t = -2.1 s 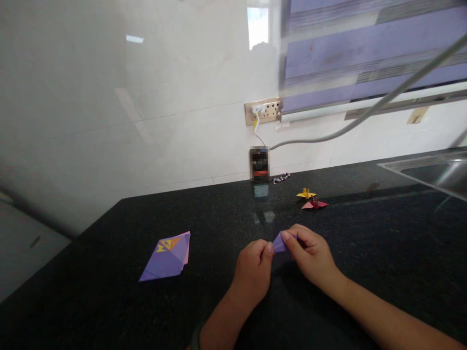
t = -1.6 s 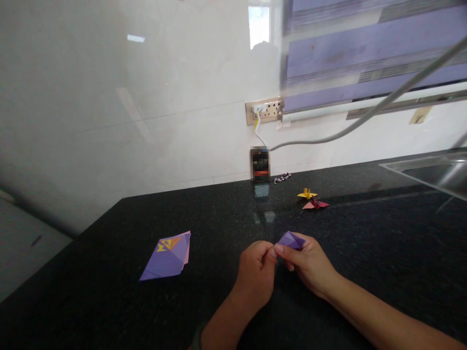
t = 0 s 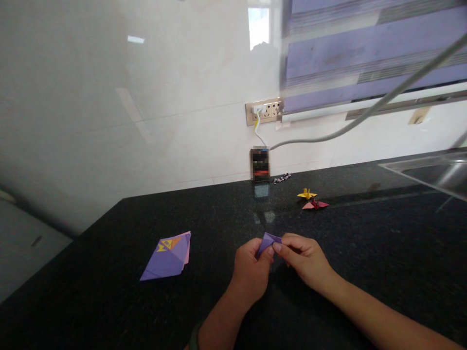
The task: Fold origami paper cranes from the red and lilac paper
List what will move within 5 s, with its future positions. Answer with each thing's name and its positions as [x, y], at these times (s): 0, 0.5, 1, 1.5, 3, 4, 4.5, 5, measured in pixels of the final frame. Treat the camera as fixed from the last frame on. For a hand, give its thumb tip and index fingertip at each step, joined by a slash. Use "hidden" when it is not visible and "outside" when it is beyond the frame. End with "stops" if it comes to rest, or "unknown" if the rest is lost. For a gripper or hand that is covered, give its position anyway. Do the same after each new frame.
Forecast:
small folded lilac origami paper: [267, 242] [274, 235] [281, 244] [283, 247] [284, 245] [281, 245] [275, 237] [288, 245]
left hand: [272, 247]/[274, 258] [268, 245]/[271, 256] [276, 252]/[281, 264] [274, 249]/[278, 260] [277, 254]/[278, 269] [272, 246]/[274, 266] [270, 244]/[276, 255] [277, 252]/[277, 274]
right hand: [275, 246]/[278, 259] [278, 240]/[282, 247] [281, 238]/[281, 249] [276, 246]/[278, 256] [275, 244]/[280, 253] [275, 243]/[279, 256] [276, 240]/[279, 253] [276, 247]/[277, 254]

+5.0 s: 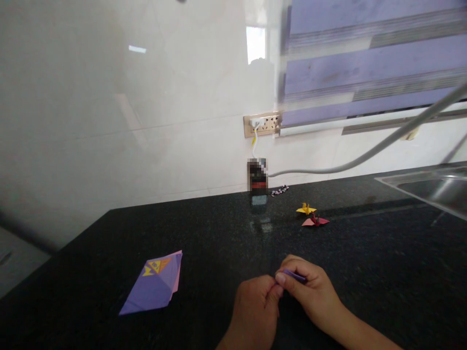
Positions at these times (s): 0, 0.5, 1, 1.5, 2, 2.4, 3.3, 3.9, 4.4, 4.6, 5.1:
small folded lilac origami paper: [290, 275] [280, 267] [275, 270] [273, 262] [271, 272] [267, 267] [268, 263] [271, 263] [271, 263] [272, 265] [275, 266]
left hand: [278, 283]/[279, 310] [274, 277]/[276, 305] [273, 278]/[277, 301] [268, 269]/[274, 278] [260, 260]/[262, 268] [263, 263]/[267, 264] [264, 263]/[264, 260] [270, 267]/[270, 271] [270, 267]/[270, 273] stops
right hand: [278, 278]/[279, 286] [278, 268]/[274, 264] [278, 270]/[281, 280] [284, 256]/[279, 256] [280, 280]/[282, 286] [271, 279]/[274, 294] [273, 270]/[276, 288] [276, 273]/[273, 264] [277, 271]/[272, 264] [278, 269]/[274, 265] [282, 268]/[275, 263]

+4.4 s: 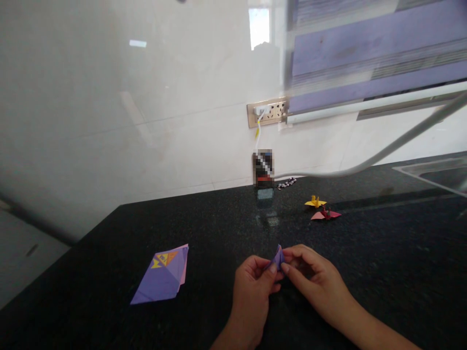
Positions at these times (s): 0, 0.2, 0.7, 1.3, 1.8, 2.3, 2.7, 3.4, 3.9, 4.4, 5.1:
small folded lilac origami paper: [278, 258] [279, 260] [282, 260] [281, 262] [280, 262] [279, 258] [281, 258] [279, 256] [279, 261] [279, 267] [284, 275]
left hand: [276, 262]/[277, 268] [279, 264]/[279, 270] [279, 263]/[280, 269] [276, 263]/[277, 267] [277, 264]/[278, 265] [281, 268]/[282, 259] [281, 267]/[283, 261] [279, 261]/[280, 260] [281, 268]/[280, 262] [283, 273]/[281, 261] [283, 272]/[288, 264]
right hand: [284, 266]/[279, 258] [285, 264]/[280, 260] [290, 262]/[282, 257] [291, 260]/[285, 262] [288, 259]/[288, 266] [288, 259]/[282, 253] [286, 267]/[278, 266] [286, 272]/[268, 269] [292, 266]/[270, 272] [282, 276]/[280, 284] [281, 268]/[282, 270]

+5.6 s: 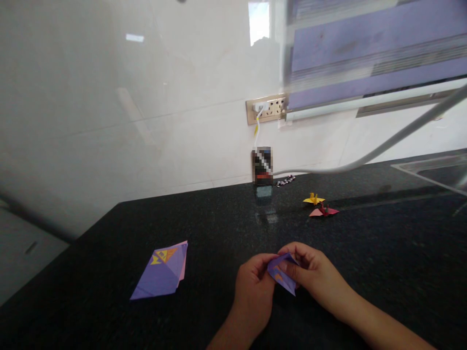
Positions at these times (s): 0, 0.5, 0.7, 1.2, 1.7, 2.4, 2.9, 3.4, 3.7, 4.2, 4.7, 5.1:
small folded lilac origami paper: [281, 271] [281, 269] [285, 263] [288, 265] [287, 262] [283, 262] [284, 266] [286, 267] [287, 267] [286, 268] [285, 268] [287, 263]
left hand: [279, 266]/[284, 259] [281, 264]/[285, 261] [272, 255]/[279, 255] [276, 259]/[284, 263] [272, 255]/[283, 266] [268, 253]/[280, 263] [269, 253]/[282, 264] [273, 255]/[285, 266] [279, 260]/[286, 263] [281, 263]/[286, 262] [282, 264]/[286, 264] [273, 256]/[284, 261]
right hand: [278, 264]/[280, 262] [279, 263]/[278, 263] [282, 256]/[279, 262] [280, 261]/[280, 265] [280, 258]/[280, 266] [282, 259]/[276, 265] [281, 260]/[277, 265] [281, 262]/[279, 268] [281, 262]/[281, 273] [281, 263]/[281, 275] [281, 263]/[283, 277] [281, 256]/[281, 266]

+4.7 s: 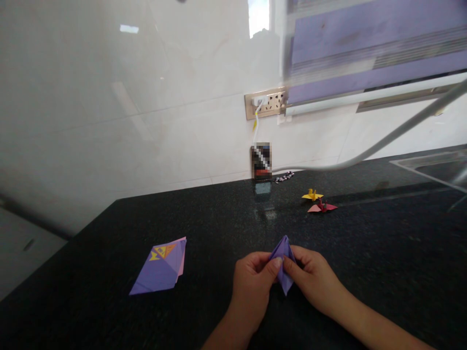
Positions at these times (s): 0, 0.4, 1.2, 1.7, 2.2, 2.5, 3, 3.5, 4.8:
small folded lilac origami paper: [283, 262] [285, 258] [282, 256] [283, 266] [283, 271] [283, 273] [281, 275] [278, 273] [282, 267]
left hand: [280, 260]/[284, 259] [271, 251]/[281, 256] [274, 257]/[277, 253] [270, 258]/[280, 269] [270, 261]/[278, 273] [271, 260]/[279, 271] [271, 260]/[280, 269] [270, 257]/[278, 263] [277, 258]/[281, 263]
right hand: [279, 258]/[280, 272] [279, 251]/[278, 261] [279, 252]/[277, 236] [280, 256]/[279, 261] [287, 259]/[278, 262] [288, 263]/[279, 262] [286, 265]/[275, 262] [284, 268]/[275, 267] [282, 252]/[277, 258]

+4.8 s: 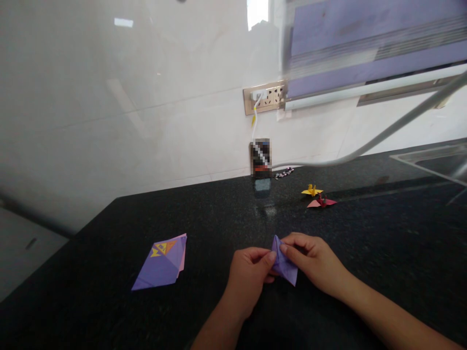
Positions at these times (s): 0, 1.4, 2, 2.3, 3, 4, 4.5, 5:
small folded lilac origami paper: [282, 261] [267, 255] [269, 254] stops
left hand: [277, 253]/[281, 257] [281, 260]/[272, 242] [277, 250]/[277, 249] [278, 252]/[278, 254] [279, 258]/[281, 261] stops
right hand: [282, 247]/[277, 253] [278, 254]/[274, 254] [278, 249]/[275, 260] [276, 252]/[274, 249] [279, 247]/[277, 252] [274, 257]/[278, 260] stops

